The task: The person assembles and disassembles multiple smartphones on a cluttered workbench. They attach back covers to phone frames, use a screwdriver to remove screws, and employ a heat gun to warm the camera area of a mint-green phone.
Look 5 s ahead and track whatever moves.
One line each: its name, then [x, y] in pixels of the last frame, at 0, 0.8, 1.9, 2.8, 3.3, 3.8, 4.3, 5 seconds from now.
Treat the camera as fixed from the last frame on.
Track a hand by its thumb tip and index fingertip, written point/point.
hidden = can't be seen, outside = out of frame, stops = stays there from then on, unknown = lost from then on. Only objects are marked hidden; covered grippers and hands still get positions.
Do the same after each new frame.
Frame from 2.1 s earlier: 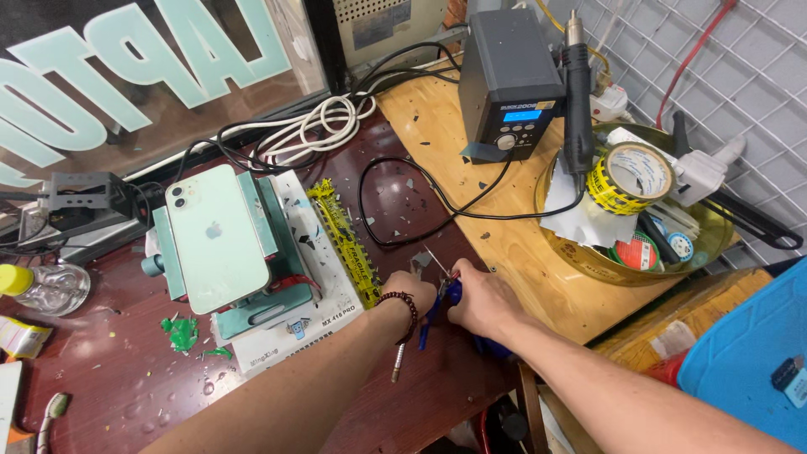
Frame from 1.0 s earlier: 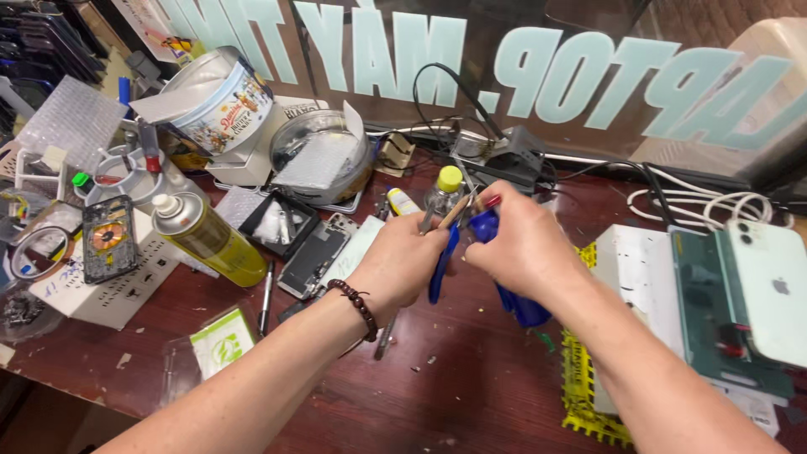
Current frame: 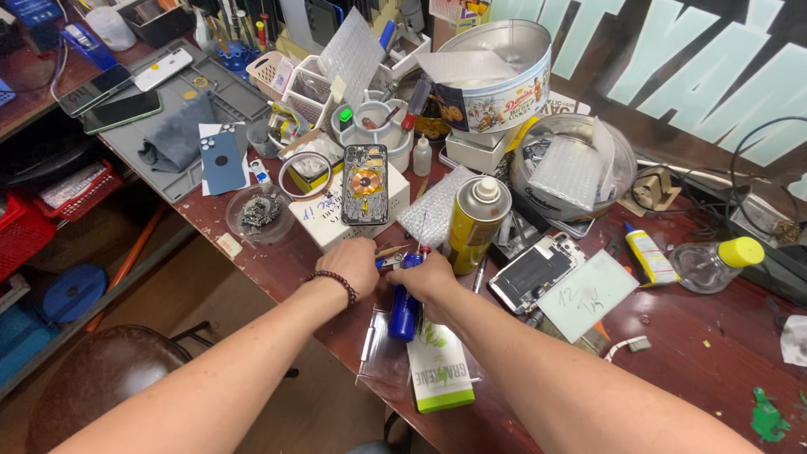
silver metal craft knife: [422, 351] [400, 338] [786, 344] outside outside outside outside outside
blue handheld rotary tool: [405, 303] [375, 271] hidden hidden hidden hidden hidden hidden
left hand: [371, 270]/[370, 262] [437, 291]/[436, 305] [777, 289]/[785, 315] outside outside outside outside outside
right hand: [387, 279]/[403, 265] [444, 304]/[432, 301] outside/[781, 369] outside outside outside outside outside

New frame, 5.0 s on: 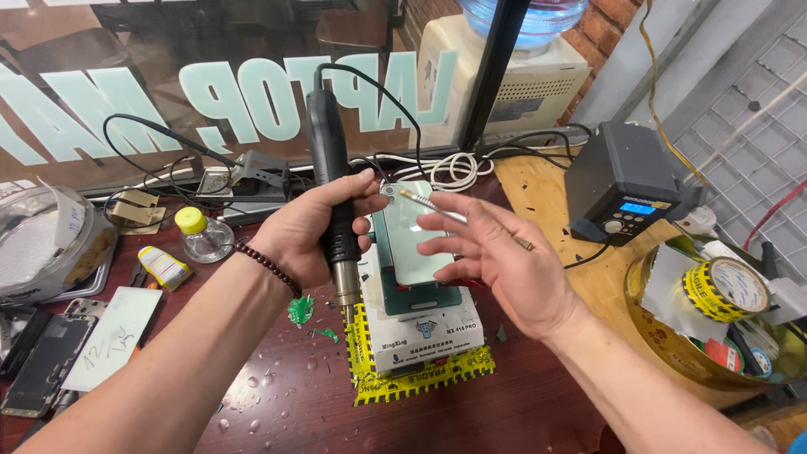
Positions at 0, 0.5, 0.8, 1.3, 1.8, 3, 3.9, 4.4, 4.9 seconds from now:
black heat gun handpiece: [333, 189] [338, 188] [335, 192] [362, 197] [277, 138] [308, 90] [306, 94] [311, 91] [313, 89]
silver metal craft knife: [460, 218] [436, 217] [417, 218] [414, 227] [421, 184] [397, 190] [394, 190] [393, 192] [394, 197]
left hand: [366, 178]/[370, 192] [367, 210]/[357, 204] [359, 212]/[351, 207] [372, 218]/[363, 217] [269, 148]/[271, 158] [323, 125]/[316, 119] [317, 122]/[309, 116] [328, 127]/[318, 119] [328, 127]/[321, 119]
right hand: [481, 207]/[436, 202] [472, 202]/[434, 211] [459, 215]/[451, 206] [421, 242]/[405, 229] [428, 192]/[418, 182] [402, 190]/[398, 188] [402, 188]/[394, 185] [399, 190]/[393, 189] [400, 194]/[398, 194]

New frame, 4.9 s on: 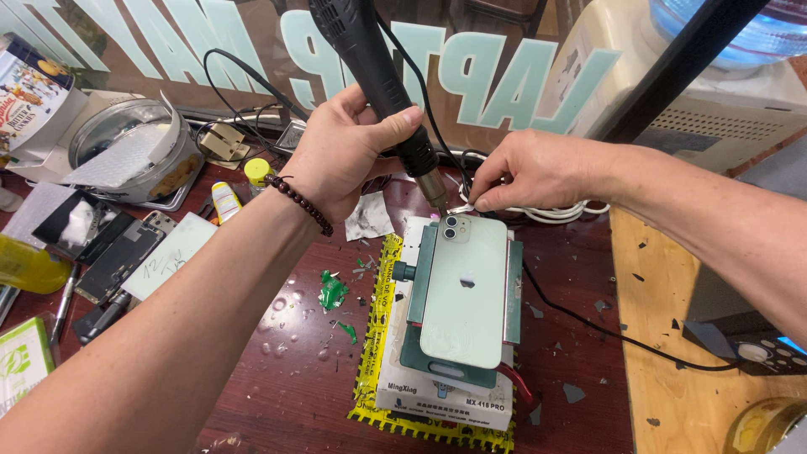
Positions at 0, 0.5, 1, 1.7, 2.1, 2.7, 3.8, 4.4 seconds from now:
black heat gun handpiece: [381, 86] [377, 86] [384, 87] [386, 83] [377, 75] [370, 69] [374, 75] [349, 84]
silver metal craft knife: [469, 207] [470, 199] [466, 204] [468, 204] [458, 204] [463, 198] [662, 275] [610, 234]
left hand: [416, 113]/[413, 100] [414, 113]/[410, 102] [416, 114]/[410, 102] [421, 116]/[415, 98] [410, 112]/[406, 90] [408, 108]/[401, 94] [404, 113]/[398, 100] [384, 128]/[376, 114]
right hand: [476, 207]/[475, 204] [480, 204]/[475, 196] [476, 205]/[467, 197] [473, 206]/[466, 204] [469, 210]/[460, 203] [475, 203]/[466, 196] [638, 289]/[672, 283] [596, 247]/[606, 238]

